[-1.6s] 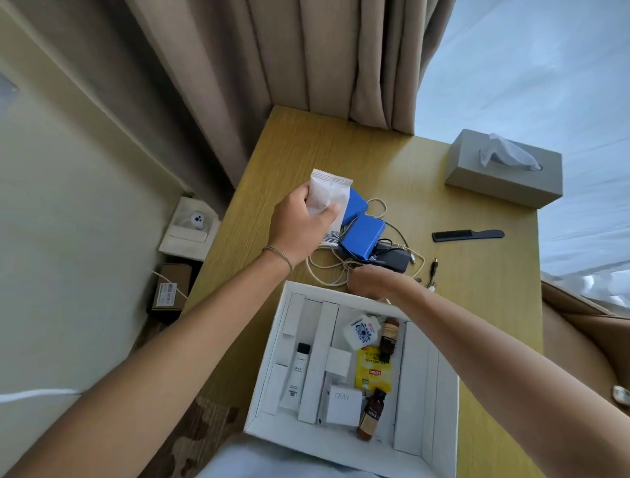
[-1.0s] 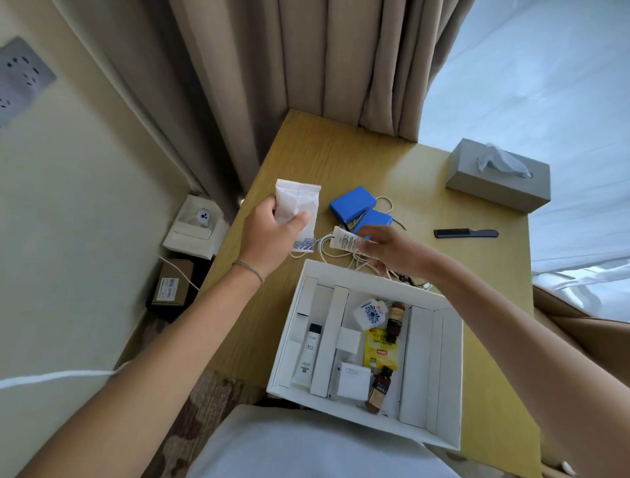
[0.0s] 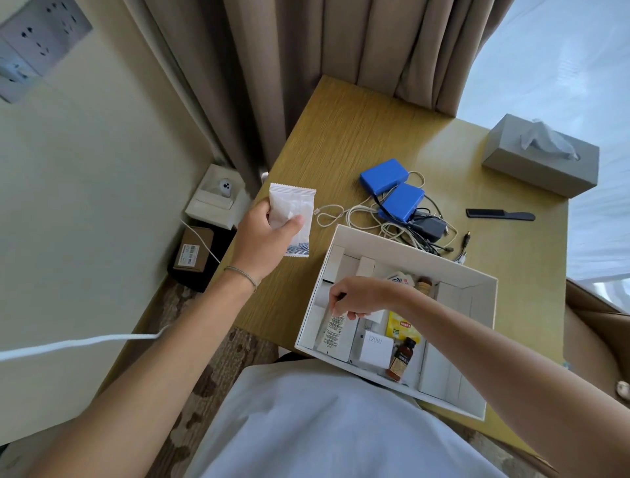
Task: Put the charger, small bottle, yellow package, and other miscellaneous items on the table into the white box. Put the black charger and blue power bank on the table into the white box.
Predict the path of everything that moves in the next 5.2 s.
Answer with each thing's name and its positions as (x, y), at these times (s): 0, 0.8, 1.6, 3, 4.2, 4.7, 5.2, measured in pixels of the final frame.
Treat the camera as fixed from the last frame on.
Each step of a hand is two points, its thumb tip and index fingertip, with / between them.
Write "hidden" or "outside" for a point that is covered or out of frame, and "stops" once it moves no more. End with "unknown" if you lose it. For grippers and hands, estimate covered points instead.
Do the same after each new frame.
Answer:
white plastic packet: (292, 217) (383, 284) (417, 354) stops
black charger with cord: (429, 228) (429, 228) (429, 228) (423, 224) (500, 109) (418, 100) (463, 207)
left hand: (299, 216)/(294, 207) (382, 285)/(376, 277) (445, 315)/(444, 309) (413, 207)/(418, 209) (523, 89)/(519, 113) (407, 101)/(412, 93) (437, 221)/(454, 191)
right hand: (337, 310)/(338, 313) (421, 280)/(410, 276) (471, 270)/(459, 268) (433, 235)/(435, 216) (482, 212)/(463, 179) (503, 192)/(504, 211) (556, 91)/(532, 116)

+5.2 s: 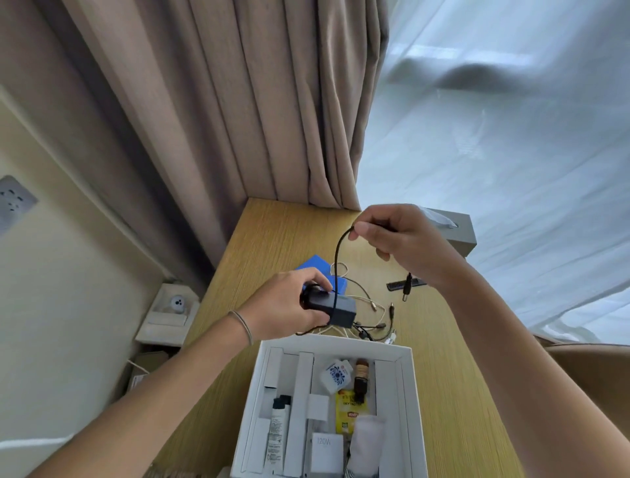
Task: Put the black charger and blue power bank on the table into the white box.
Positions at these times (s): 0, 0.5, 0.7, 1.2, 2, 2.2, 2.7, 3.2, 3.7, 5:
black charger with cord: (331, 307) (318, 261) (300, 279) (329, 309) (342, 353) (346, 372) (347, 388) stops
blue power bank: (337, 285) (337, 285) (337, 285) (337, 285) (337, 285) (337, 285) (337, 285) (337, 285) (335, 290) (295, 256)
left hand: (325, 318)/(331, 291) (310, 284)/(300, 244) (297, 294)/(293, 264) (311, 325)/(308, 279) (334, 377)/(332, 339) (303, 368)/(306, 346) (300, 370)/(308, 354) (320, 329)/(330, 319) (328, 290)/(332, 282) (301, 253)/(289, 244)
right hand: (357, 223)/(351, 238) (334, 311)/(336, 330) (332, 326)/(334, 348) (339, 308)/(342, 323) (346, 344)/(342, 368) (347, 363)/(355, 382) (349, 382)/(367, 391) (369, 333)/(370, 345) (393, 292)/(390, 299) (359, 260)/(353, 260)

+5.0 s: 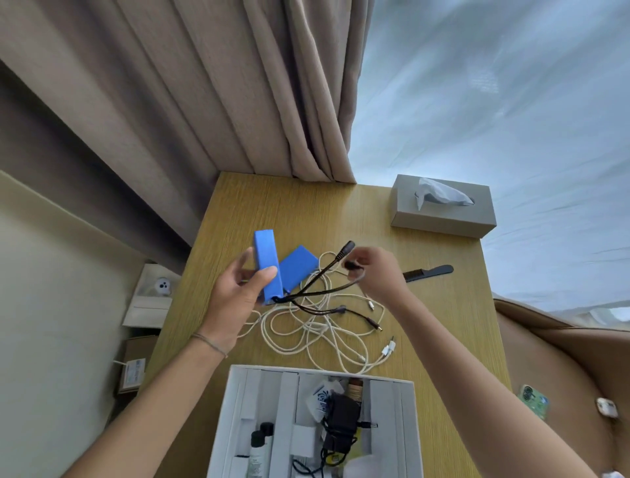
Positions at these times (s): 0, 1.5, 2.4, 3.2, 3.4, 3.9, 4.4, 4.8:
blue power bank: (268, 265) (174, 339) (183, 369) (156, 389) (158, 394) (197, 413) (278, 445) outside
blue power bank: (297, 267) (358, 238) (320, 413) (263, 400) (263, 400) (269, 400) stops
left hand: (272, 269)/(259, 251) (195, 343)/(187, 310) (207, 368)/(186, 342) (182, 384)/(154, 365) (183, 391)/(156, 365) (222, 425)/(198, 371) (285, 477)/(274, 411) outside/(284, 426)
right hand: (350, 265)/(343, 263) (341, 267)/(371, 226) (318, 457)/(321, 383) (270, 426)/(280, 379) (272, 427)/(278, 375) (289, 395)/(283, 380) (346, 446)/(330, 440) (359, 436)/(342, 432)

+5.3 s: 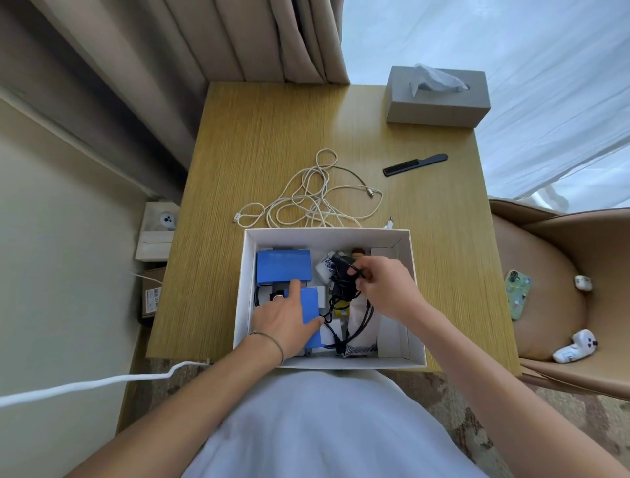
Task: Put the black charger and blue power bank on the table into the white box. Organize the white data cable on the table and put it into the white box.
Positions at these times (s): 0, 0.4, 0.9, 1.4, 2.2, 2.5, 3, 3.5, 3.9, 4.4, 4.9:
thick white data cable: (305, 209) (305, 209) (305, 209) (359, 231) (356, 148) (306, 149) (250, 140) (233, 197) (208, 143) (177, 161) (229, 173)
left hand: (322, 311)/(295, 282) (324, 257)/(317, 245) (346, 193)/(352, 195) (358, 190)/(365, 191) (376, 107)/(378, 126) (292, 24)/(314, 67) outside/(0, 18) (202, 114)/(222, 128) (100, 21)/(116, 41) outside (202, 142)/(233, 149)
right hand: (363, 280)/(349, 274) (374, 238)/(360, 235) (400, 214)/(392, 207) (392, 226)/(396, 221) (375, 109)/(376, 96) (300, 142)/(297, 151) (337, 158)/(338, 163) (263, 191)/(246, 160) (186, 186)/(180, 138) (300, 168)/(309, 178) (223, 166)/(228, 188)

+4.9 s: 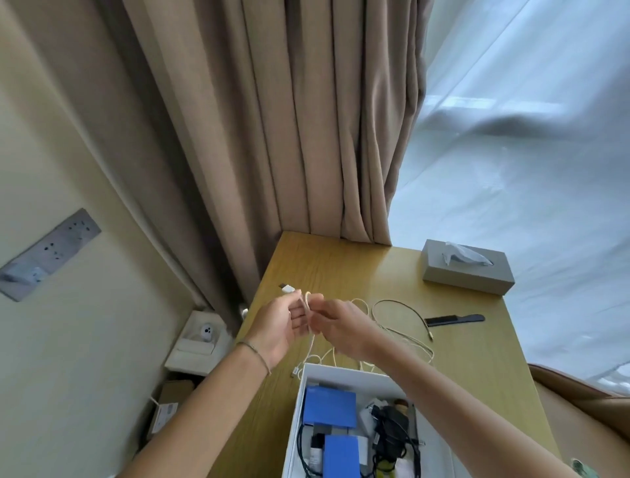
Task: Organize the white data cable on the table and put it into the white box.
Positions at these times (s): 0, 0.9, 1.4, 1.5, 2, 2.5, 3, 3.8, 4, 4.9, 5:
thick white data cable: (308, 315) (307, 329) (320, 329) (322, 330) (361, 362) (372, 424) (386, 457) (395, 468) (405, 455) stops
thin white data cable: (394, 325) (394, 325) (394, 325) (394, 325) (394, 325) (394, 325) (394, 325) (394, 325) (394, 325) (444, 314) (445, 314)
left hand: (299, 293)/(321, 302) (312, 308)/(322, 320) (326, 312)/(331, 320) (322, 314)/(327, 324) (352, 344)/(339, 353) (348, 355)/(353, 383) (352, 441)/(339, 448) (350, 414)/(336, 423) (366, 392)/(364, 397) (407, 337)/(410, 334) (404, 334)/(406, 332)
right hand: (312, 314)/(313, 331) (365, 286)/(359, 293) (323, 329)/(319, 331) (330, 335)/(325, 327) (361, 352)/(354, 339) (380, 391)/(379, 409) (393, 436)/(403, 456) (398, 463)/(387, 401) (396, 410)/(390, 388) (425, 346)/(422, 336) (421, 343)/(420, 346)

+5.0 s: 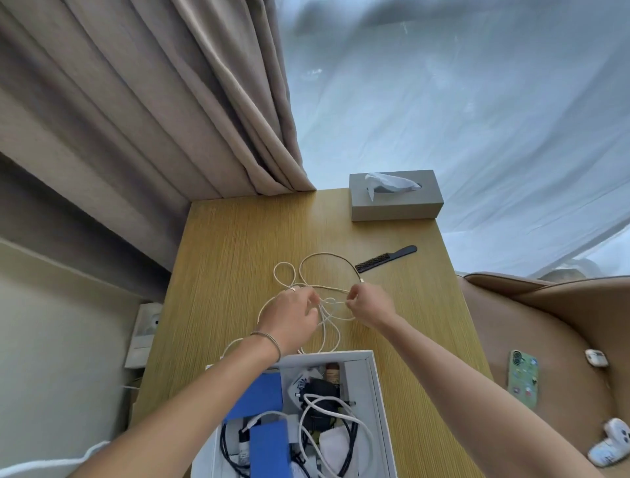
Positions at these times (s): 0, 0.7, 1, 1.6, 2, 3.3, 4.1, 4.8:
thin white data cable: (320, 294) (316, 297) (316, 298) (253, 303) (259, 285) (280, 309) (231, 334) (210, 343)
left hand: (313, 304)/(318, 299) (303, 287)/(308, 271) (312, 276)/(312, 284) (178, 205)/(191, 229) (66, 232)/(99, 223) outside (124, 270)/(167, 306) (104, 256)/(142, 299)
right hand: (347, 298)/(348, 300) (328, 278)/(330, 285) (318, 268)/(318, 279) (254, 299)/(250, 315) (297, 274)/(293, 296) (342, 256)/(322, 260) (212, 294)/(211, 314) (220, 376)/(233, 405)

